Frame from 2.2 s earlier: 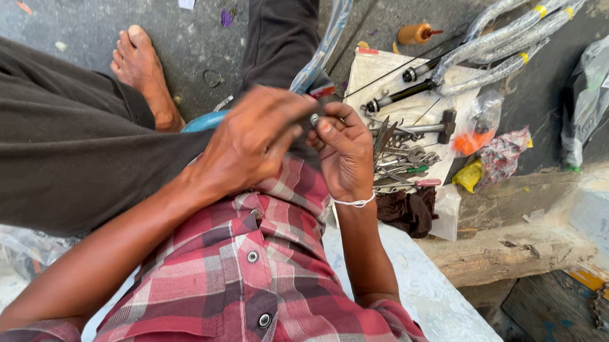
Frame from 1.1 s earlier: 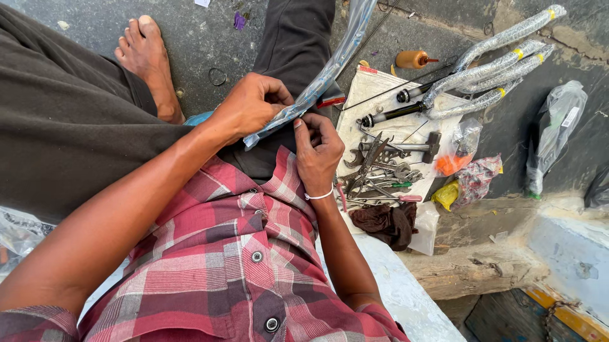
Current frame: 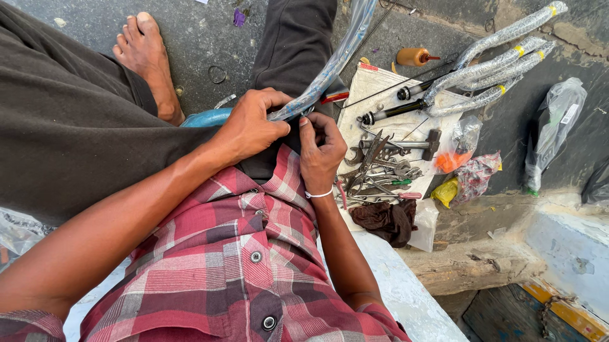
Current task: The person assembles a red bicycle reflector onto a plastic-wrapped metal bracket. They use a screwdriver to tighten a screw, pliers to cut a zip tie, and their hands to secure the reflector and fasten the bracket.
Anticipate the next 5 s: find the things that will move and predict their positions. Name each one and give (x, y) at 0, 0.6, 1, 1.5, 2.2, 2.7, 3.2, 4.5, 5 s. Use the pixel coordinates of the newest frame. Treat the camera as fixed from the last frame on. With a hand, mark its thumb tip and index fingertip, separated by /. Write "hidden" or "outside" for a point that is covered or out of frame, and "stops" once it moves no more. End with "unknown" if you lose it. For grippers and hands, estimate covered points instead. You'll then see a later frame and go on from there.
plastic-wrapped mudguard with red reflector: (335, 63) (335, 66) (335, 65) (335, 65) (334, 67) (335, 66) (337, 67) (331, 78) (329, 47)
small metal clip with bolt: (306, 112) (304, 115) (304, 112) (305, 114) (305, 113) (306, 112) hidden (302, 114) (319, 86)
left hand: (284, 126)/(297, 107) (289, 125)/(299, 110) (289, 124)/(298, 109) (291, 124)/(299, 110) (289, 125)/(301, 110) (291, 125)/(301, 112) (292, 125)/(304, 109) (294, 124)/(305, 108) (300, 113)/(294, 87)
right hand: (304, 119)/(306, 118) (304, 118)/(307, 117) (304, 116)/(306, 117) (306, 117)/(308, 116) (306, 116)/(307, 115) (306, 116)/(308, 114) (309, 115)/(309, 117) (317, 109)/(311, 118) (326, 90)/(327, 98)

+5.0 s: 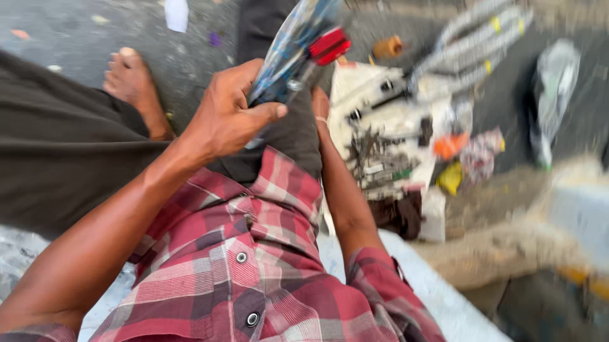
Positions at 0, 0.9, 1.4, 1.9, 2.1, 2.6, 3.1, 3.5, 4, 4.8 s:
plastic-wrapped mudguard with red reflector: (297, 46) outside (228, 2) (267, 30) outside outside outside outside hidden outside
black wire mudguard stay: (367, 91) (367, 91) (367, 91) (367, 91) (344, 65) (438, 43) outside outside outside outside
long steel nail: hidden (197, 85) (245, 86) (276, 98) (261, 51) hidden hidden hidden hidden outside
small metal clip with bolt: (296, 84) (207, 48) (246, 56) (278, 71) (271, 9) outside outside outside outside outside
left hand: (281, 111)/(273, 88) (205, 93)/(196, 37) (245, 97)/(241, 51) (265, 105)/(260, 74) (261, 72)/(254, 23) (226, 17)/outside outside outside outside outside
right hand: (318, 94)/(321, 102) (228, 107)/(228, 88) (260, 96)/(268, 81) (357, 86)/(354, 73) (340, 98)/(347, 87) (434, 29)/(438, 25) outside unknown

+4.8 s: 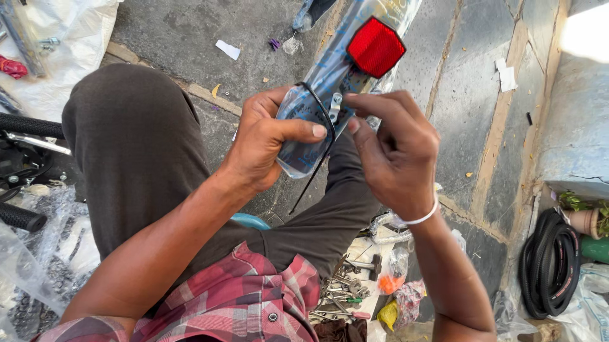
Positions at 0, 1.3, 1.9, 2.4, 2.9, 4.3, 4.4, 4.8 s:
plastic-wrapped mudguard with red reflector: (352, 66) (352, 85) (355, 89) (359, 89) (359, 92) hidden hidden (347, 110)
black wire mudguard stay: (322, 109) (315, 104) (324, 110) (317, 111) (323, 106) hidden hidden (349, 122)
long steel nail: (373, 122) (383, 157) hidden hidden (372, 169) hidden hidden hidden
small metal clip with bolt: (335, 106) (333, 116) hidden hidden (337, 133) hidden hidden (337, 138)
left hand: (319, 133)/(323, 107) (315, 126)/(313, 120) (313, 130)/(313, 128) (312, 128)/(317, 132) (315, 130)/(324, 128) unknown
right hand: (351, 127)/(345, 110) (356, 134)/(360, 118) (336, 133)/(339, 110) (337, 133)/(334, 118) (341, 142)/(353, 132) (334, 250)/(336, 252) (336, 242)/(337, 244) (360, 220)/(364, 219)

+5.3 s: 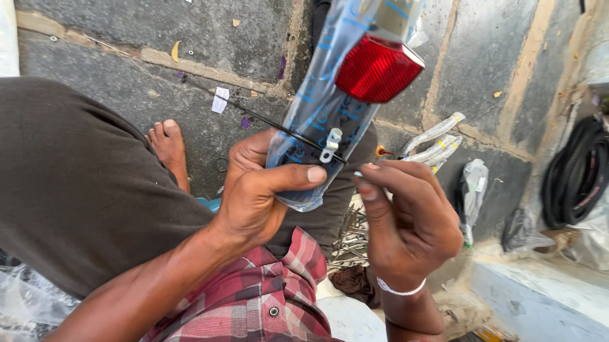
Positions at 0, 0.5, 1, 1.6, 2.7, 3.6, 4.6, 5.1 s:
black wire mudguard stay: (290, 132) (285, 134) (294, 135) (293, 132) (291, 131) (280, 129) (270, 131) (262, 130)
small silver screw: (358, 175) (336, 161) (345, 156) (342, 160) (346, 167) (334, 160) (331, 153) (323, 152)
left hand: (317, 175)/(317, 146) (318, 173)/(317, 143) (317, 173)/(316, 152) (318, 171)/(314, 138) (317, 168)/(314, 138) (317, 170)/(316, 146) (310, 158)/(316, 147) (307, 143)/(319, 148)
right hand: (369, 181)/(375, 169) (343, 165)/(348, 151) (346, 160)/(354, 150) (345, 164)/(353, 154) (350, 170)/(357, 158) (343, 166)/(341, 148) (336, 161)/(335, 156) (329, 159)/(333, 152)

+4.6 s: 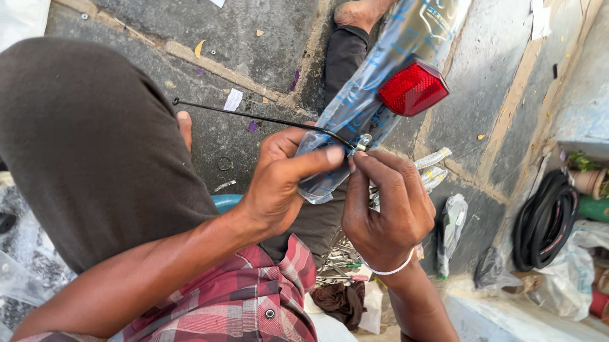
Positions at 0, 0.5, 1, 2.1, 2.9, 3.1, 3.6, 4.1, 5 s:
plastic-wrapped mudguard with red reflector: (385, 85) (379, 81) (381, 80) (390, 99) (387, 103) (401, 97) (412, 80) (399, 88) (370, 111)
black wire mudguard stay: (300, 125) (292, 123) (294, 121) (308, 124) (315, 126) (313, 126) (318, 125) (319, 128) (325, 127)
small silver screw: (357, 152) (349, 151) (347, 151) hidden hidden hidden hidden hidden (344, 148)
small metal clip with bolt: (362, 144) (356, 141) (357, 142) (366, 145) (364, 144) (365, 147) (367, 141) (360, 141) (349, 142)
left hand: (335, 155)/(341, 146) (335, 140)/(343, 148) (337, 147)/(342, 150) (336, 167)/(343, 151) (331, 167)/(339, 150) stops
right hand: (359, 161)/(362, 155) (352, 158)/(359, 151) (352, 158)/(357, 151) (356, 160)/(360, 165) (346, 160)/(359, 170) (352, 158)/(367, 168) (350, 168)/(362, 172) (347, 161)/(360, 170) (402, 143)/(388, 161)

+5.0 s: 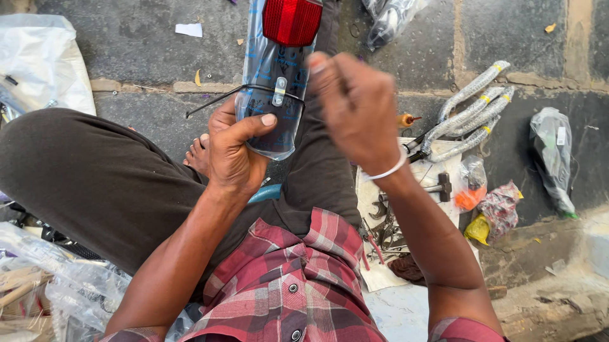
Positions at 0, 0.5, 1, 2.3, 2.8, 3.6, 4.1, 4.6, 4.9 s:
plastic-wrapped mudguard with red reflector: (283, 52) (263, 66) (249, 126) (222, 60) (212, 43) (218, 36) (222, 32) (231, 36) (230, 36)
black wire mudguard stay: (247, 86) (241, 88) (292, 114) (188, 106) (182, 107) (184, 112) (189, 110) stops
red-handled screwdriver: (364, 255) (364, 255) (364, 255) (406, 145) (390, 121) (410, 148) (414, 155) (370, 162) (395, 141)
small silver screw: (277, 99) (256, 101) hidden (236, 113) (235, 110) (242, 110) (248, 111) stops
small metal clip with bolt: (280, 91) (258, 93) hidden (234, 103) (234, 100) (241, 100) (247, 100) stops
left hand: (270, 119)/(268, 97) (245, 122)/(245, 95) (232, 129)/(223, 111) (216, 107)/(232, 103) (218, 105)/(235, 104) (225, 104)/(247, 108) (230, 105)/(253, 107) stops
right hand: (310, 66)/(322, 93) (325, 77)/(331, 57) (406, 135)/(411, 140) (316, 155)/(386, 142) (300, 133)/(362, 143) (390, 173)/(355, 157) (387, 181)/(369, 156) (280, 185)/(269, 160) (316, 160)/(307, 148)

